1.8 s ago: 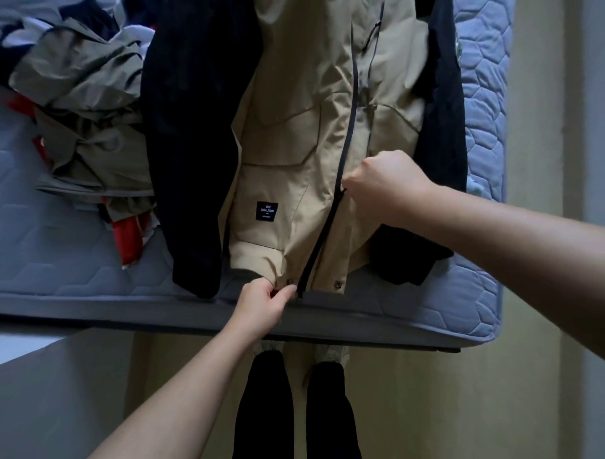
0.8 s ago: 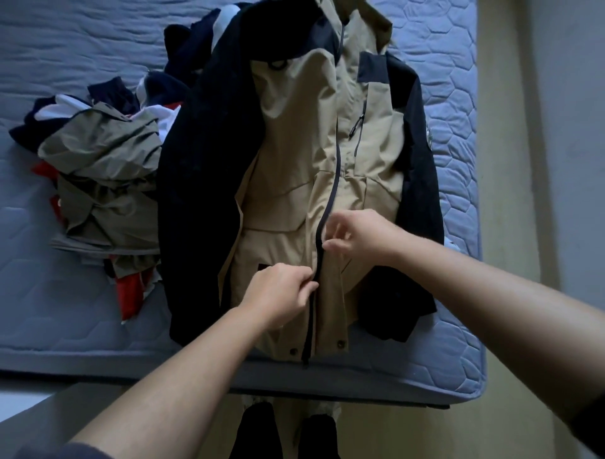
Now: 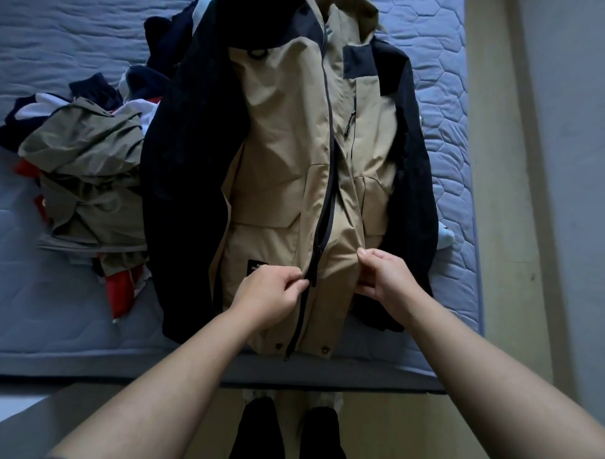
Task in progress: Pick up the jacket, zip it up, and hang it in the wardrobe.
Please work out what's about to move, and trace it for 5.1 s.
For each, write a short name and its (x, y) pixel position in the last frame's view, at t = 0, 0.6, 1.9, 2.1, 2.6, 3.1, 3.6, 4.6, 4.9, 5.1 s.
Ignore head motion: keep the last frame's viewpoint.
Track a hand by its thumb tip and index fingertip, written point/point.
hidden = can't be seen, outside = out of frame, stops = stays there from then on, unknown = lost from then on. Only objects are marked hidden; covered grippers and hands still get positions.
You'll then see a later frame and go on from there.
tan and black jacket: (295, 170) (299, 178) (300, 163) (301, 145) (300, 151) (308, 160) (302, 146) (384, 160) (399, 173) (493, 153)
left hand: (304, 276)/(284, 293) (310, 286)/(295, 299) (321, 267)/(297, 269) (340, 171)/(317, 175) (324, 222)/(315, 229) (358, 119)/(345, 129) (344, 202)/(326, 208) outside outside unknown
right hand: (353, 252)/(347, 262) (312, 264)/(326, 279) (348, 141)/(345, 150) (352, 134)/(349, 146) (358, 85)/(353, 88) (378, 41)/(373, 52) (394, 39)/(388, 47) (481, 101)/(506, 112) outside outside

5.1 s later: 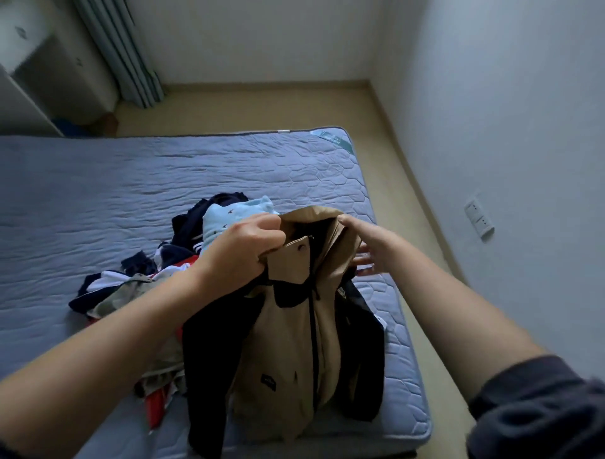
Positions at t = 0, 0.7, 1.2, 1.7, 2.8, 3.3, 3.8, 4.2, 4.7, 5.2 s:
tan and black jacket: (288, 326) outside hidden hidden hidden hidden hidden hidden hidden hidden

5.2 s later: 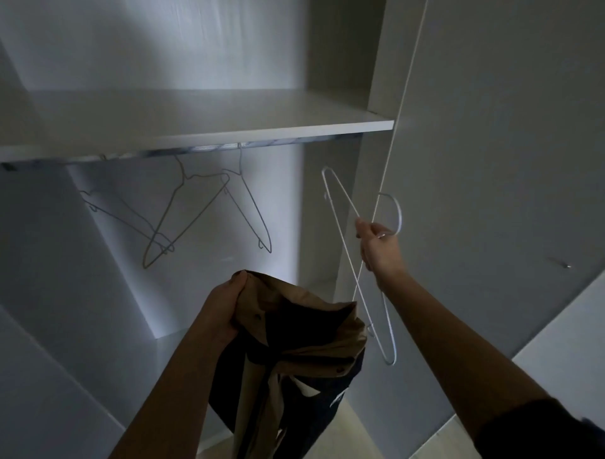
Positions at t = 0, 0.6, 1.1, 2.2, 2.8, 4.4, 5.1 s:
tan and black jacket: (284, 374) (336, 415) (305, 357) (321, 370) (386, 373) (353, 288) (334, 280)
white wire hanger: (364, 260) (390, 250) (337, 274) (376, 336) (380, 258) (362, 240) (345, 237)
grey wire hanger: (246, 203) (246, 203) (246, 203) (246, 203) (246, 203) (246, 194) (235, 195)
left hand: (245, 274)/(256, 282) (289, 271)/(300, 284) (258, 195)/(267, 211) (327, 213)/(306, 240) (286, 274)/(298, 283) (272, 213)/(270, 224) unknown
right hand: (357, 221)/(357, 236) (438, 262)/(441, 290) (389, 303)/(398, 339) (360, 355)/(364, 381) (377, 250)/(383, 272) (361, 240)/(357, 244) (341, 235)/(339, 240)

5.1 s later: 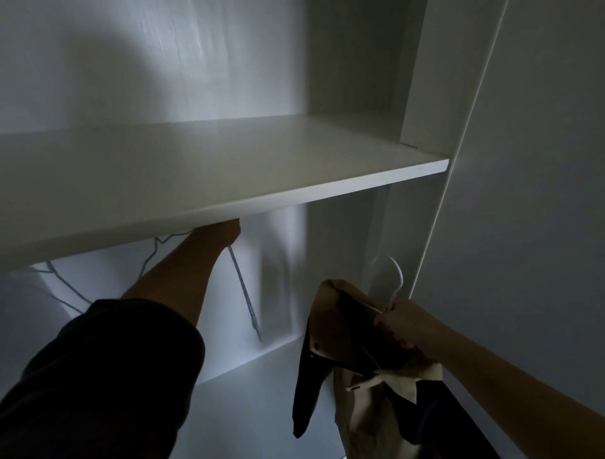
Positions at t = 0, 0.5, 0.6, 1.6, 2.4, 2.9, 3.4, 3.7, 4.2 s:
tan and black jacket: (378, 393) (312, 345) (306, 338) (309, 293) (293, 294) (298, 300) (303, 303) (291, 307) (287, 310)
white wire hanger: (380, 312) (324, 287) (314, 284) (298, 215) (286, 219) stops
grey wire hanger: (229, 272) (223, 269) (230, 265) (160, 275) stops
right hand: (379, 319)/(376, 325) (318, 292)/(320, 297) (308, 289)/(312, 293) (296, 203)/(301, 209) (289, 234)/(287, 220) (295, 269)/(292, 268) (305, 266)/(302, 265) (270, 277)/(274, 273) (276, 277)/(275, 276)

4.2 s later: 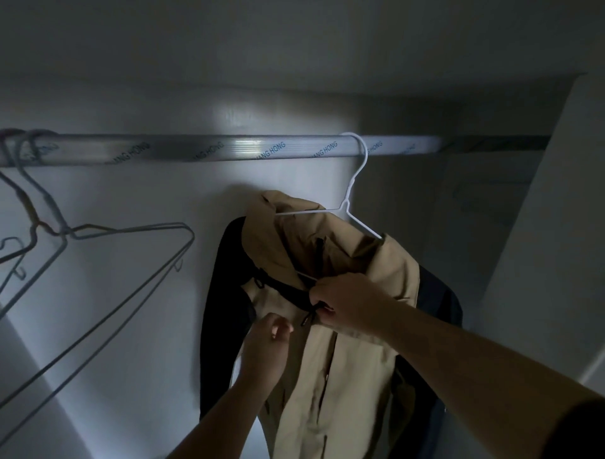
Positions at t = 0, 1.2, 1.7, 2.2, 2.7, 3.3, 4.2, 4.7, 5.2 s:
tan and black jacket: (331, 364) (346, 339) (349, 313) (367, 310) (357, 308) (368, 330) (377, 348) (375, 380) (397, 425)
left hand: (286, 324)/(293, 331) (313, 303)/(309, 298) (284, 190)/(279, 192) (295, 195)/(298, 196) (292, 175)/(299, 182) (265, 222)/(254, 225) (332, 258)/(321, 278) (346, 221)/(344, 242) (344, 249)/(344, 221)
right hand: (316, 304)/(313, 302) (379, 240)/(365, 223) (379, 233)/(376, 244) (392, 256)/(368, 248) (381, 219)/(374, 215) (396, 216)/(391, 220) (385, 265)/(382, 236) (405, 371)/(413, 383) (409, 382)/(409, 373)

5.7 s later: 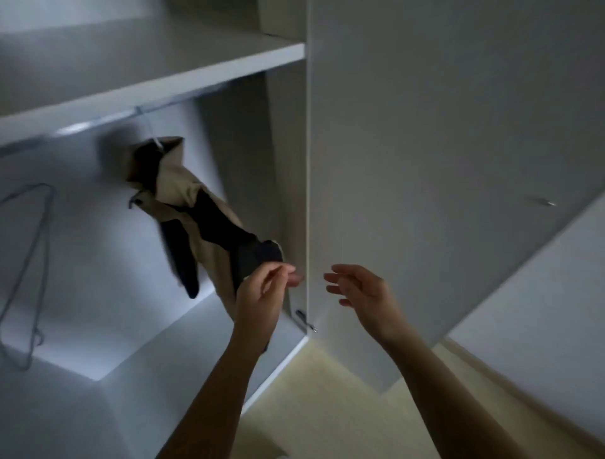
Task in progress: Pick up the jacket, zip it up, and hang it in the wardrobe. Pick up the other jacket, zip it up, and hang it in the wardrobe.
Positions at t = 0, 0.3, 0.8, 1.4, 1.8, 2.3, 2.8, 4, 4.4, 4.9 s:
left hand: (285, 272)/(295, 271) (545, 376)/(568, 394) outside unknown
right hand: (340, 278)/(328, 268) outside unknown

